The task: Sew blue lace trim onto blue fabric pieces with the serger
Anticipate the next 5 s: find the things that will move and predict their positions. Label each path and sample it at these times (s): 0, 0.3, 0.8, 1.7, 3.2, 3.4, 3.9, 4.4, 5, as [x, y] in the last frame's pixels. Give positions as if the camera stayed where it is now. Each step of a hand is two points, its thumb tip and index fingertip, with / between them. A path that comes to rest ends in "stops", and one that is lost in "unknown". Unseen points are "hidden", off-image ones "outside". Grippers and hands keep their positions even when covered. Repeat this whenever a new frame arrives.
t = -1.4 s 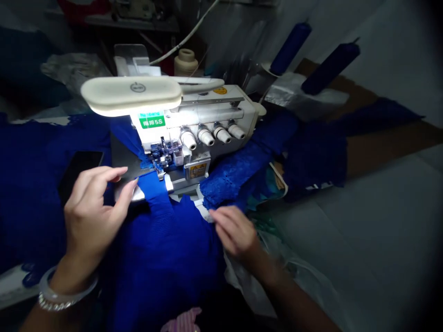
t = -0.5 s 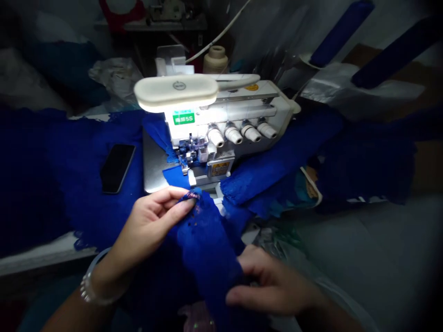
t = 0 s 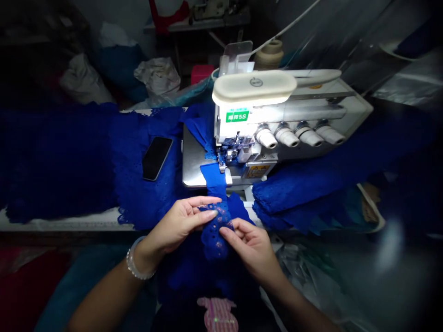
blue lace strip: [216, 232] [217, 208] [214, 202] [218, 198] [217, 206] [217, 192] [221, 188] [220, 189] [202, 176]
plain blue fabric piece: [194, 263] [194, 263] [194, 263] [197, 241] [205, 255] [207, 258] [212, 259] [223, 253] [207, 219]
left hand: [219, 215]/[222, 203] [213, 172]/[217, 169] [209, 175]/[208, 171] [214, 161]/[212, 162] [210, 215]/[223, 200] [213, 232]/[227, 226] [217, 230]/[231, 224] [218, 237]/[229, 237] [201, 189]/[208, 179]
right hand: [221, 230]/[223, 240] [220, 202]/[223, 207] [219, 208]/[227, 219] [220, 192]/[230, 204] [233, 202]/[231, 194] [219, 207]/[213, 196] [228, 204]/[219, 193] [230, 204]/[219, 193] [225, 214]/[223, 216]

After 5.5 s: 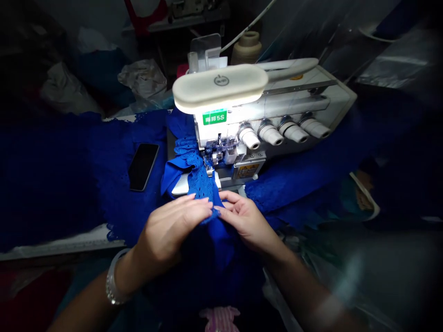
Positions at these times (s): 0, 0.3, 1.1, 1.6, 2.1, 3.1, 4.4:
blue lace strip: [205, 189] [206, 196] [189, 190] [206, 195] [212, 213] [214, 230] [205, 187]
plain blue fabric piece: [215, 242] [188, 195] [203, 226] [213, 250] [188, 222] [178, 177] [179, 176]
left hand: [192, 228]/[213, 214] [213, 244]/[225, 233] [182, 205]/[197, 191] [198, 240]/[215, 228] [222, 293]/[236, 293] [200, 203]/[217, 194] [197, 211]/[213, 205]
right hand: [212, 207]/[211, 202] [214, 213]/[205, 201] [215, 240]/[213, 240] [226, 263]/[230, 255] [240, 293]/[240, 259] [240, 256]/[229, 241] [207, 212]/[203, 206]

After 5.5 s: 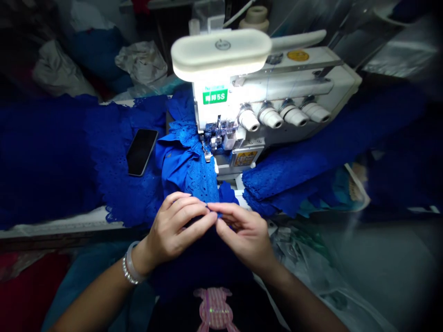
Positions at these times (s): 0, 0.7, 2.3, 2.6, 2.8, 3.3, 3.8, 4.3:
blue lace strip: [201, 180] [190, 145] hidden [184, 107] stops
plain blue fabric piece: [176, 168] [174, 149] hidden [183, 105] stops
plain blue fabric piece: hidden hidden [175, 272] [175, 272] [191, 246] [195, 239] [184, 234] [179, 231]
left hand: [204, 222]/[215, 213] [187, 170]/[205, 168] unknown
right hand: [214, 219]/[205, 208] [214, 181]/[202, 174] [203, 255]/[202, 251] [216, 216]/[214, 218] [207, 220]/[207, 209] [203, 235]/[214, 247] [197, 206]/[203, 209] [203, 193]/[201, 170]

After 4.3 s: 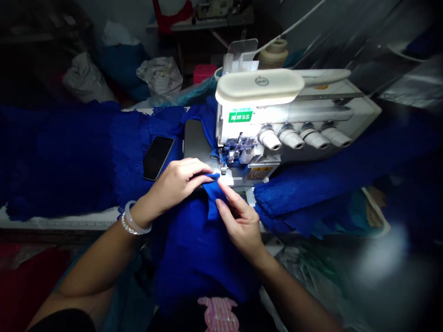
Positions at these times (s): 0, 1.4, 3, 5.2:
plain blue fabric piece: [196, 240] [210, 232] [212, 243] [212, 243]
blue lace strip: hidden hidden [231, 214] [101, 176]
left hand: [211, 177]/[214, 172] [219, 193]/[228, 175] [230, 193]/[233, 188] [36, 23]/[59, 45]
right hand: [218, 203]/[218, 181] [226, 229]/[228, 201] [231, 266]/[230, 252] [170, 287]/[144, 275]

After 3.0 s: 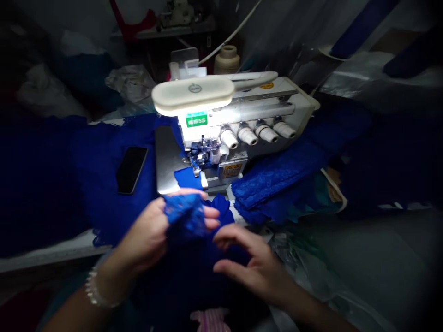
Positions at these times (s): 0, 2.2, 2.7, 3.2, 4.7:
blue lace strip: [186, 219] [71, 195] [96, 179] [101, 184] [101, 184]
blue lace strip: hidden hidden hidden [289, 163] [143, 160]
left hand: [194, 197]/[200, 191] outside [77, 103]/[41, 88] [154, 220]/[162, 208] unknown
right hand: [209, 269]/[209, 254] [148, 307]/[118, 301] [107, 252]/[99, 233] [250, 190]/[243, 190] [249, 229]/[246, 229]

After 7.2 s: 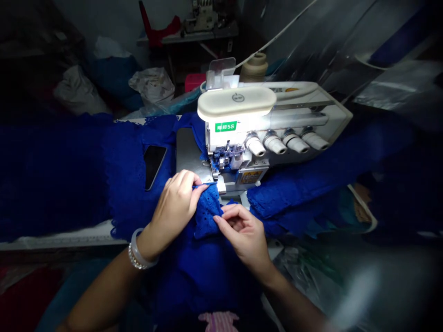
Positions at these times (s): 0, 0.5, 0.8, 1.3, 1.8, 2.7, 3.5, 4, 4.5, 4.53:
plain blue fabric piece: [197, 260] [197, 260] [201, 250] [207, 248] [226, 264] [210, 263] [213, 271] [219, 265] [194, 199] [195, 199]
blue lace strip: [208, 212] [209, 208] [209, 205] [207, 202] [194, 226] [203, 243] [213, 207] [215, 199] [214, 203] [214, 203]
left hand: [205, 184]/[201, 186] [209, 176]/[210, 177] [207, 168]/[209, 170] [196, 195]/[193, 190] [185, 225]/[183, 225] [205, 216]/[225, 208] [214, 256]/[229, 247] [212, 246]/[228, 236] [214, 251]/[228, 242] [214, 252]/[227, 242]
right hand: [216, 217]/[222, 217] [217, 212]/[219, 179] [218, 207]/[213, 187] [217, 210]/[211, 195] [252, 300]/[235, 282] [215, 313]/[208, 279] [218, 226]/[211, 202] [220, 216]/[208, 205] [221, 212]/[212, 209] [221, 212]/[213, 209]

